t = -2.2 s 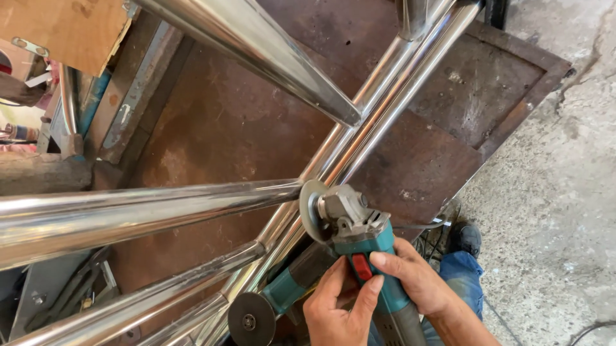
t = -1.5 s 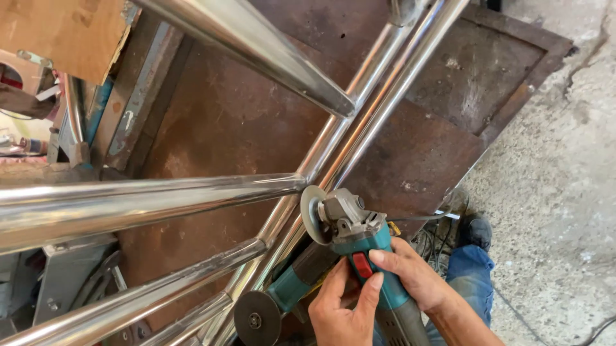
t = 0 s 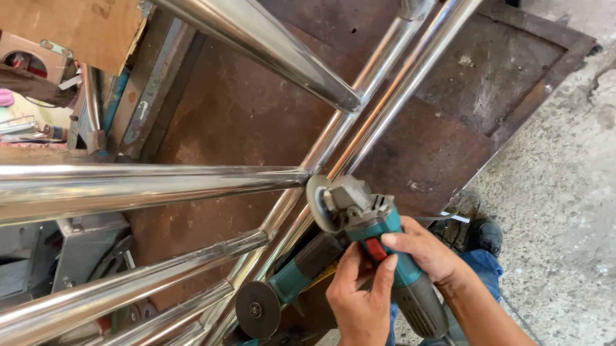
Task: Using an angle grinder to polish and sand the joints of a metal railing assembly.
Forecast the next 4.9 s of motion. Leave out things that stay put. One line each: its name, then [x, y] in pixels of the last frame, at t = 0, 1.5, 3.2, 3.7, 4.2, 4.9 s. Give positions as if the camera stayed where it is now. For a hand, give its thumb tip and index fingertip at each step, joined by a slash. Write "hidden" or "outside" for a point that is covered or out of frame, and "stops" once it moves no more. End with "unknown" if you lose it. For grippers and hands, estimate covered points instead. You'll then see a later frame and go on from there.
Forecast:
teal angle grinder with red switch: [377, 236] [362, 245] [354, 220] [339, 225] [414, 185] [414, 201]
left hand: [394, 263]/[366, 241] [376, 279]/[352, 254] [353, 263]/[338, 239] [354, 261]/[340, 238] [351, 255]/[333, 232] [376, 258]/[347, 240]
right hand: [389, 241]/[371, 233] [365, 261]/[354, 247] [383, 265]/[357, 279] unknown

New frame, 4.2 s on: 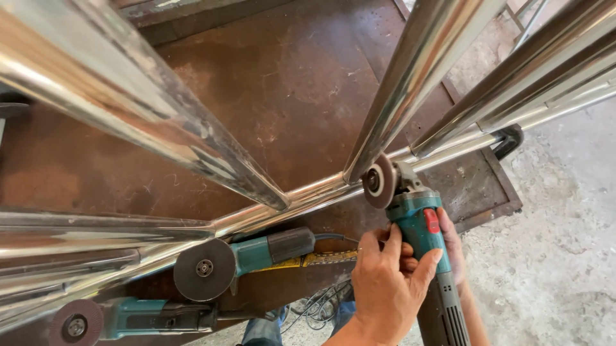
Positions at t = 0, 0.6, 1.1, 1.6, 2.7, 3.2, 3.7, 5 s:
teal angle grinder with red switch: [418, 218] [408, 231] [409, 241] [409, 263] [398, 251] [404, 251] [409, 247] [420, 255]
left hand: [436, 253]/[401, 226] [440, 264]/[403, 239] [435, 278]/[405, 249] [418, 293]/[399, 269] [391, 257]/[391, 259] [396, 259]/[398, 258] [399, 256]/[406, 256] [412, 260]/[416, 264]
right hand: [403, 299]/[377, 300] [408, 279]/[381, 280] [396, 277]/[363, 275] [418, 267]/[394, 262] [390, 264]/[390, 247] [396, 268]/[397, 249] [406, 267]/[411, 250] [416, 276]/[421, 253]

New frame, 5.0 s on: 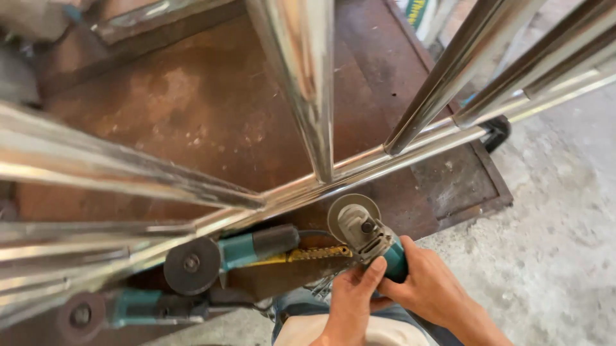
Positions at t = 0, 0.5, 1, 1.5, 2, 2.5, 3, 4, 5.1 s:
teal angle grinder with red switch: [388, 259] [397, 247] [400, 246] [401, 245] [400, 245] [400, 243] [391, 242] [378, 247] [388, 250]
left hand: [377, 265]/[386, 267] [393, 258]/[399, 257] [402, 255]/[403, 254] [405, 251]/[404, 252] [402, 253]/[404, 254] [392, 255]/[402, 243] [383, 254]/[398, 245] [382, 251]/[379, 249] [392, 253]/[387, 259]
right hand: [381, 280]/[390, 257] [396, 275]/[401, 253] [402, 271]/[400, 250] [401, 269]/[393, 248] [401, 270]/[393, 248] [403, 268]/[402, 236] [395, 266]/[394, 240] [378, 267]/[364, 244] [388, 271]/[372, 250]

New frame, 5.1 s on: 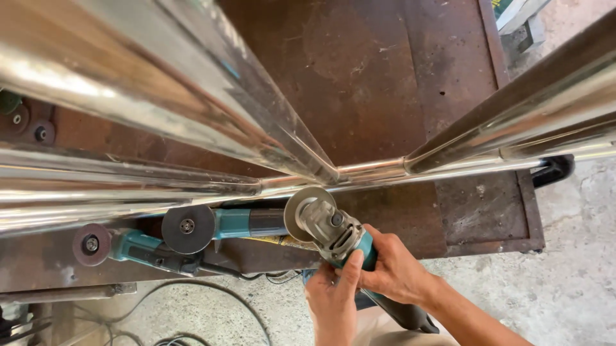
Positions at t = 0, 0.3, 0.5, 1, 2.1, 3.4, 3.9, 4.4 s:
teal angle grinder with red switch: [357, 252] [351, 246] [350, 248] [353, 248] [383, 230] [383, 232] [369, 242] [365, 248]
left hand: [358, 256]/[356, 259] [351, 252]/[347, 257] [351, 255]/[351, 256] [350, 255]/[357, 260] [361, 241]/[399, 236] [362, 241]/[396, 245] [359, 248]/[373, 246] [362, 253]/[367, 259]
right hand: [346, 272]/[342, 246] [336, 268]/[333, 241] [341, 269]/[336, 242] [340, 270]/[344, 246] [383, 261]/[409, 242] [375, 264]/[405, 252] [362, 266]/[374, 245] [352, 270]/[358, 242]

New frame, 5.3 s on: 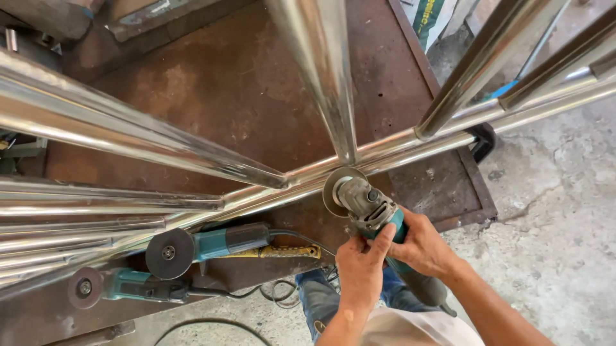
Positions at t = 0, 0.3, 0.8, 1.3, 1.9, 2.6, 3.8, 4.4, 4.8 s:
teal angle grinder with red switch: [388, 226] [391, 228] [396, 226] [396, 224] [369, 221] [361, 224] [398, 222] [398, 217] [395, 217]
left hand: [388, 231]/[385, 242] [392, 232]/[391, 239] [397, 231]/[396, 240] [392, 231]/[396, 234] [367, 228]/[368, 233] [360, 231]/[359, 234] [395, 226]/[397, 232] [393, 223]/[400, 224] [390, 220]/[394, 230]
right hand: [377, 245]/[373, 218] [383, 247]/[378, 222] [387, 247]/[381, 220] [389, 244]/[388, 222] [356, 240]/[355, 216] [345, 241]/[350, 218] [389, 239]/[389, 219] [391, 237]/[394, 214] [382, 236]/[382, 215]

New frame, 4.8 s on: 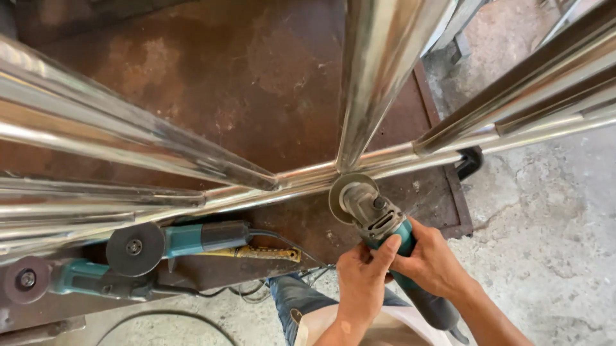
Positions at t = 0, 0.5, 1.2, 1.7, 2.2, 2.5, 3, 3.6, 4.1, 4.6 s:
teal angle grinder with red switch: [396, 237] [388, 241] [390, 241] [394, 238] [398, 232] [397, 222] [403, 222] [392, 227] [392, 236] [389, 239]
left hand: [392, 242]/[392, 251] [389, 245]/[384, 259] [396, 244]/[389, 262] [396, 248]/[394, 251] [382, 239]/[399, 234] [377, 227]/[404, 231] [376, 222]/[405, 231] [369, 234]/[395, 240] [376, 242]/[391, 244] [375, 245]/[391, 247]
right hand: [381, 257]/[381, 233] [378, 259]/[373, 232] [381, 257]/[377, 240] [383, 260]/[380, 236] [391, 256]/[409, 239] [390, 247]/[415, 235] [393, 243]/[412, 236] [383, 251]/[401, 241] [383, 255]/[392, 239] [381, 258]/[386, 238]

